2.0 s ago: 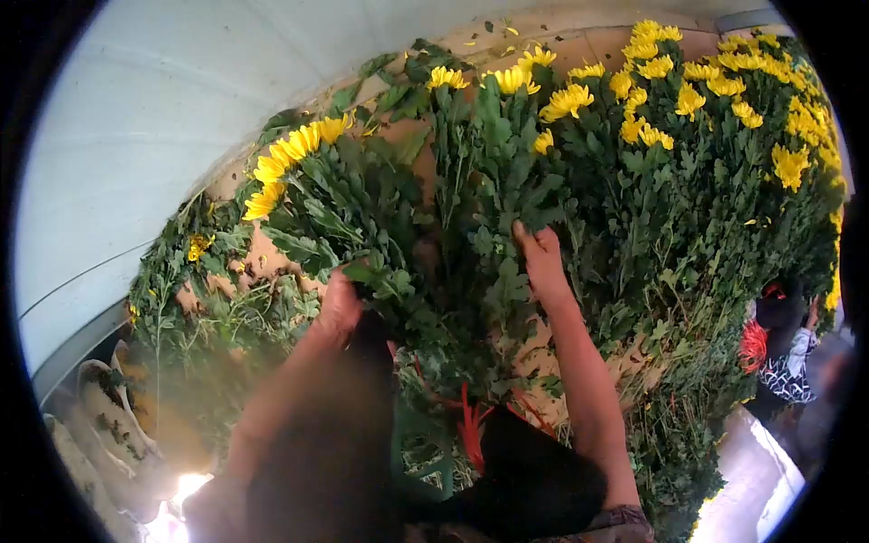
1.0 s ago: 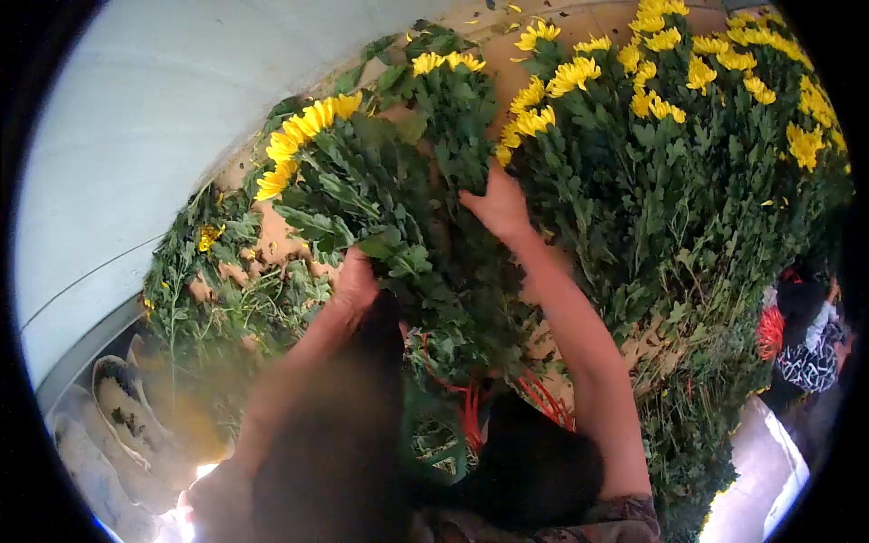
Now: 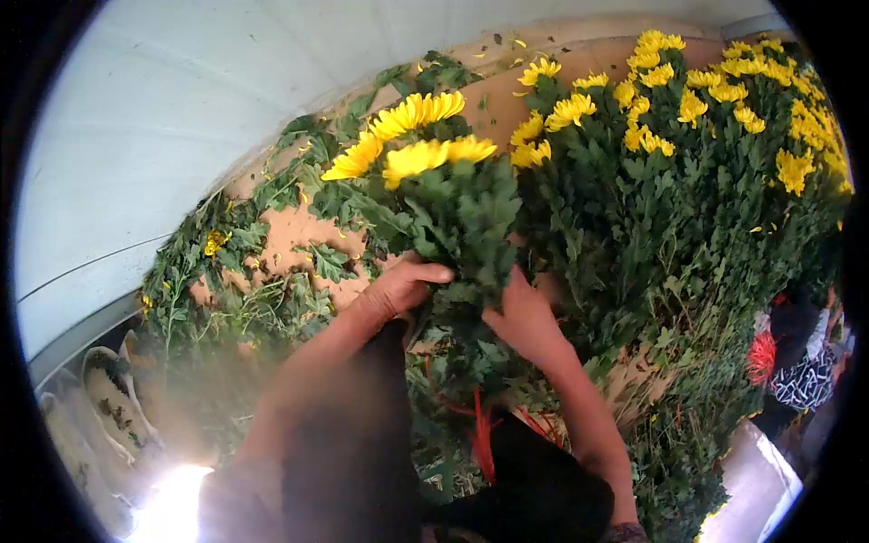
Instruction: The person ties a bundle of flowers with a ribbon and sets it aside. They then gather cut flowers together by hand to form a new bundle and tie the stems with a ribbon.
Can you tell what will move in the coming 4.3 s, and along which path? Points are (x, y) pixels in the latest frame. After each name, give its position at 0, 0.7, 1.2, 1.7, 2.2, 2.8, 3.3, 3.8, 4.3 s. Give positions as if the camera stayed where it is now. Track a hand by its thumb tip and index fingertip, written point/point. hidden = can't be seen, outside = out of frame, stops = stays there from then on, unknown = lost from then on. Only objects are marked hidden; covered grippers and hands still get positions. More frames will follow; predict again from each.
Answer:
bundle of yellow chrysanthemums: (414, 224) (409, 261) (405, 259) (423, 242) (431, 237) (377, 259) (376, 262) (389, 255) (389, 255)
small bunch of yellow chrysanthemum stems: hidden (560, 255) (519, 273) (521, 230) (535, 259) (535, 259) (493, 286) (508, 288) (508, 288)
left hand: (445, 268)/(462, 247) (405, 256)/(420, 248) (404, 255)/(419, 251) (429, 246)/(443, 245) (448, 259)/(452, 245) (364, 257)/(375, 239) (359, 256)/(374, 247) (370, 252)/(390, 242) (370, 251)/(392, 239)
right hand: (481, 312)/(498, 273) (614, 265)/(622, 255) (551, 272)/(554, 252) (539, 270)/(538, 233) (474, 304)/(469, 257) (592, 280)/(602, 250) (544, 291)/(546, 268) (637, 215)/(644, 205) (685, 220)/(707, 200)

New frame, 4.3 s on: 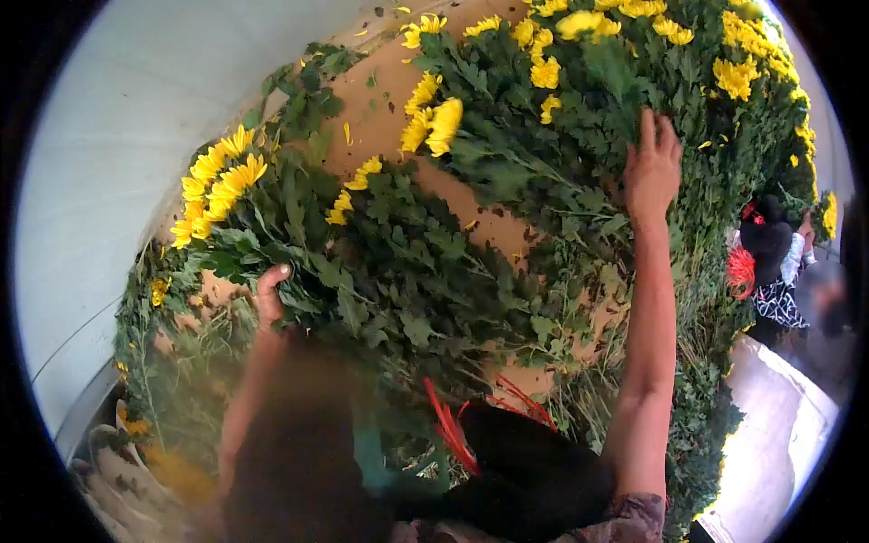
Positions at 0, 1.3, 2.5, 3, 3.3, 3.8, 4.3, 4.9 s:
bundle of yellow chrysanthemums: (301, 261) (302, 268) (347, 203) (364, 197) (319, 171) hidden outside outside
small bunch of yellow chrysanthemum stems: (434, 265) (426, 249) (358, 172) hidden hidden hidden hidden hidden
left hand: (280, 263)/(302, 243) (283, 268)/(300, 251) (345, 230)/(361, 212) (372, 227)/(386, 220) (294, 207)/(308, 189) unknown
right hand: (619, 146)/(639, 121) (480, 279)/(466, 238) (412, 276)/(409, 212) (412, 332)/(421, 258) (546, 315)/(559, 284) unknown

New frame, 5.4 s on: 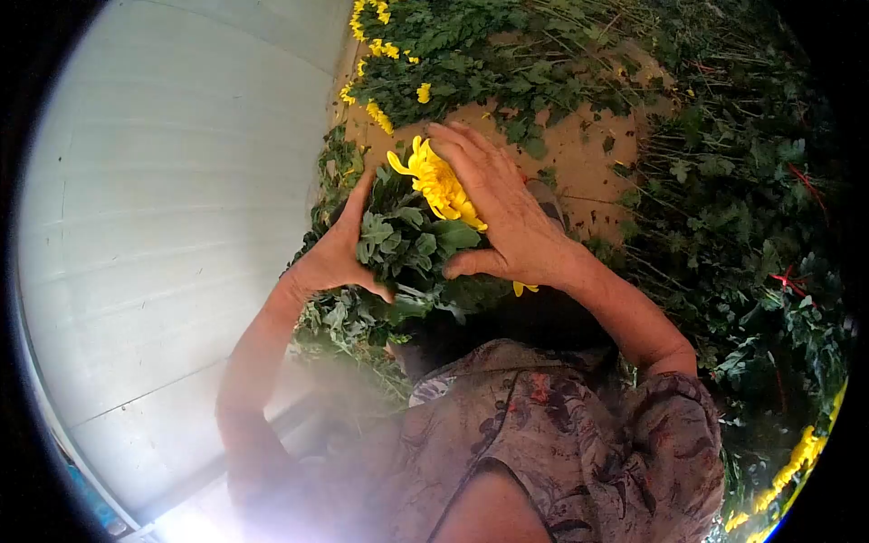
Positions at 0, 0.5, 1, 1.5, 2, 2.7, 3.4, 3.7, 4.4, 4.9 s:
bundle of yellow chrysanthemums: (401, 244) (415, 240) (403, 252) (436, 259) (376, 268) (364, 224) (324, 219) (296, 237) (340, 230) (361, 277)
red ribbon: hidden hidden hidden hidden hidden hidden (576, 127) (648, 55) (403, 265) (343, 225)
left hand: (397, 294)/(372, 169) (403, 203)/(396, 155) (398, 300)/(362, 199) (417, 293)/(381, 231) (377, 292)/(365, 260) (365, 274)/(362, 244) (348, 284)/(352, 246) (317, 299)/(326, 285) (328, 282)/(342, 278) (406, 245)/(391, 211)
right hand: (440, 274)/(437, 144) (450, 245)/(453, 119) (441, 265)/(396, 189) (438, 350)/(434, 302) (422, 300)/(410, 273) (437, 272)/(435, 239) (559, 143)/(552, 146) (677, 76)/(659, 66) (406, 234)/(389, 226) (359, 256)/(349, 251)

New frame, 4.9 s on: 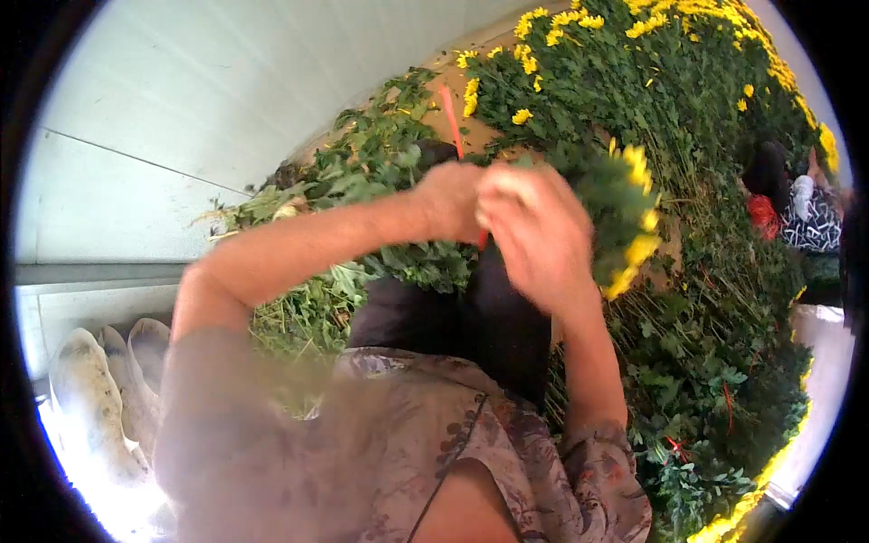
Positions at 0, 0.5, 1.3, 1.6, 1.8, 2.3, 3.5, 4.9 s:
bundle of yellow chrysanthemums: (434, 224) (440, 235) (432, 230) (445, 223) (446, 226) (449, 228) stops
red ribbon: (464, 170) (501, 173) (480, 166) (485, 181) (473, 177) (478, 187) (462, 219) (462, 217)
left hand: (476, 229)/(483, 192) (482, 235)/(495, 177) (474, 235)/(476, 224) (483, 210)/(484, 191) (478, 168)/(482, 167) (467, 187)/(472, 184) (448, 135)/(438, 164) (457, 208)/(462, 210)
right hand: (497, 219)/(494, 206) (511, 150)/(504, 153) (473, 160)/(471, 171) (518, 153)/(503, 166) (506, 174)/(498, 186) (485, 194)/(500, 191) (455, 258)/(473, 253) (485, 214)/(488, 212)

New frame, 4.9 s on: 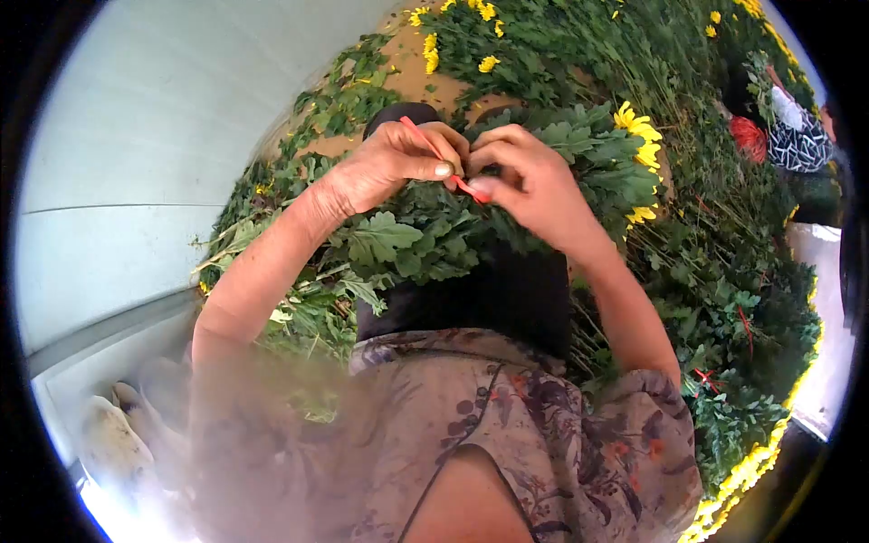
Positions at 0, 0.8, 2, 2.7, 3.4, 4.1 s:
bundle of yellow chrysanthemums: (448, 204) (455, 198) (456, 199) (367, 223) (487, 176) (497, 159)
red ribbon: (459, 182) (462, 184) (474, 170) hidden hidden hidden
left hand: (452, 173)/(457, 175) (453, 177)/(459, 175) (461, 168)/(459, 158) (436, 271)/(430, 230) (232, 230)/(195, 183) (275, 195)/(286, 182)
right hand: (484, 175)/(486, 172) (472, 182)/(486, 172) (483, 168)/(488, 155) (478, 228)/(422, 170) (604, 220)/(586, 155) (611, 224)/(597, 161)

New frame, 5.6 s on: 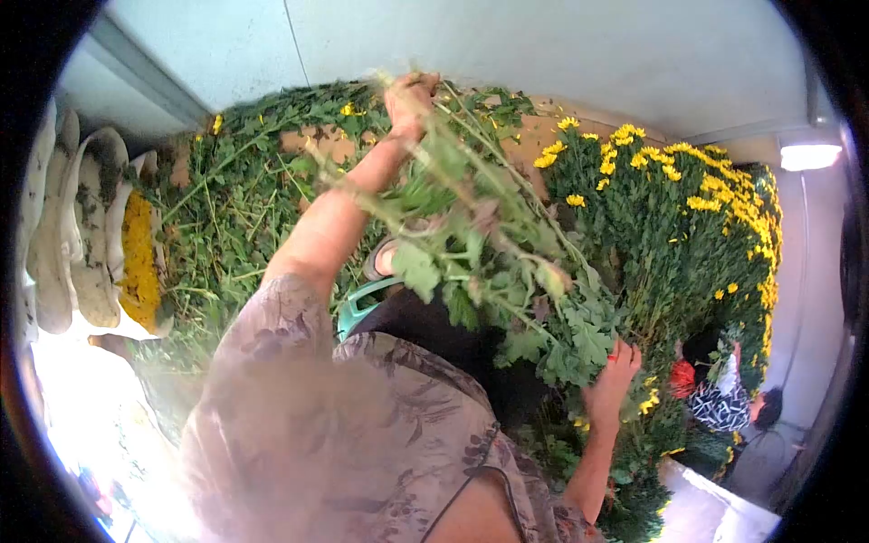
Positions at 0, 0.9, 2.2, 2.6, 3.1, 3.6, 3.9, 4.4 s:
bundle of yellow chrysanthemums: (536, 292) (497, 315) (636, 455) (580, 487) (586, 480) (586, 480) hidden hidden
red ribbon: hidden (596, 369) (675, 471) (595, 484) (634, 477) hidden hidden hidden
yellow chrysanthemum stem: hidden hidden hidden hidden (618, 292) (596, 249) (557, 211) (541, 204)
left hand: (424, 98)/(425, 92) (328, 71)/(334, 72) (565, 272)/(575, 265) (574, 243)/(577, 239) (598, 159)/(597, 146) (556, 212)/(547, 212) (554, 204)/(552, 207) (543, 181)/(528, 183)
right hand: (588, 382)/(617, 341) (586, 367)/(599, 343) (665, 498)/(680, 477) (584, 504)/(595, 492) (617, 412)/(636, 392) (584, 273)/(596, 262) (552, 248)/(559, 236) (557, 249)/(563, 239)

